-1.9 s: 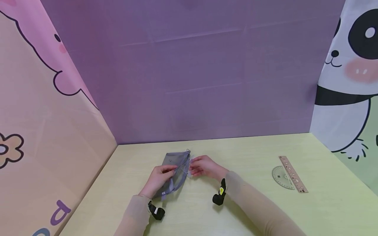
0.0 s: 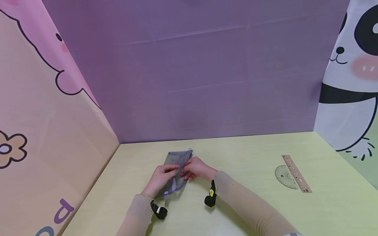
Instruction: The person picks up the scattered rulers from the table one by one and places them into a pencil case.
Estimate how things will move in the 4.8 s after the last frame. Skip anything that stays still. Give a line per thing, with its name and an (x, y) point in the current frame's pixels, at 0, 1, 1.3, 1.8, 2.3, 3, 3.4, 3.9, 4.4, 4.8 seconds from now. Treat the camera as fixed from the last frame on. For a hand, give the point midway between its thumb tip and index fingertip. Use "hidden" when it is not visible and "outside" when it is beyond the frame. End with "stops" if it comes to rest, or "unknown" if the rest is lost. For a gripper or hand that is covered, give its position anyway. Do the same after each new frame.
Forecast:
clear semicircular protractor: (285, 177) (285, 177) (285, 177) (285, 177) (285, 177) (285, 177) (282, 177) (271, 176) (261, 173) (260, 173)
right hand: (176, 170) (178, 171) (183, 170) (207, 164) (245, 167) (279, 174) (274, 173) (261, 172) (250, 170) (253, 168)

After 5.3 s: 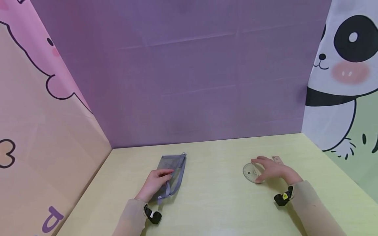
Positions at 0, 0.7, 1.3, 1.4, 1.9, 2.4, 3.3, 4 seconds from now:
right hand: (246, 170) (245, 171) (244, 169) (244, 168) (245, 164) (245, 161) stops

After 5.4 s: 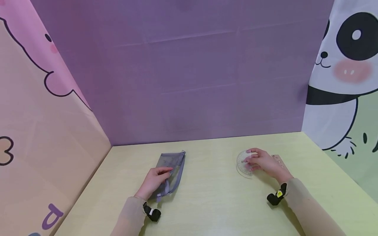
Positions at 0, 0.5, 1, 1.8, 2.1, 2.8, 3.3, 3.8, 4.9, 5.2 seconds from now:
clear semicircular protractor: (245, 163) (240, 162) (235, 163) (225, 163) (222, 164) (210, 166) (204, 166) (197, 167) (184, 167) (181, 167)
right hand: (239, 155) (235, 155) (228, 155) (220, 156) (217, 157) (206, 160) (200, 160) (193, 160) (181, 160) (180, 160)

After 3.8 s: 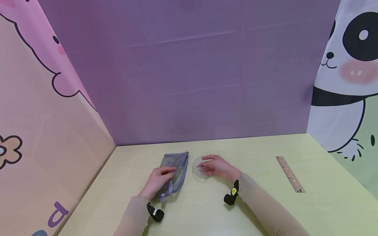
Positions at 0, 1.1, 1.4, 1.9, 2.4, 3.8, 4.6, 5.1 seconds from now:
clear semicircular protractor: (200, 167) (187, 167) (184, 168) (180, 169) hidden hidden hidden hidden
right hand: (197, 161) (184, 160) (183, 161) (182, 162) (179, 163) (178, 164) (180, 164) (202, 159)

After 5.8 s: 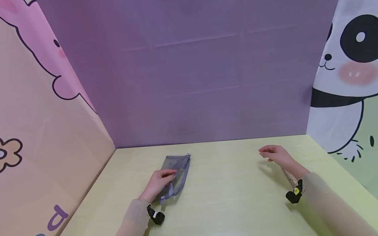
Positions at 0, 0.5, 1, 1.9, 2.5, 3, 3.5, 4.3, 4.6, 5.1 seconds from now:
pink straight ruler: (291, 178) (291, 178) (290, 175) (290, 176) (290, 177) (287, 178) (287, 178) (286, 176) (283, 172) (280, 171)
right hand: (252, 151) (274, 153) (274, 162) (275, 166) (274, 166) (273, 164) (273, 169) (271, 166) (270, 163) (267, 162)

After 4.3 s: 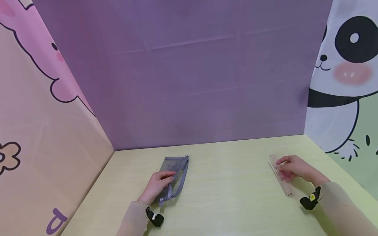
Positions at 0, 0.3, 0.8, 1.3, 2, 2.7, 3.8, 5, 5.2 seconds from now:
pink straight ruler: (281, 175) (279, 172) (276, 171) (273, 171) (272, 171) (267, 172) (258, 172) (240, 172) (238, 172)
right hand: (269, 166) (268, 163) (266, 162) (263, 162) (261, 162) (256, 162) (247, 160) (232, 160) (230, 160)

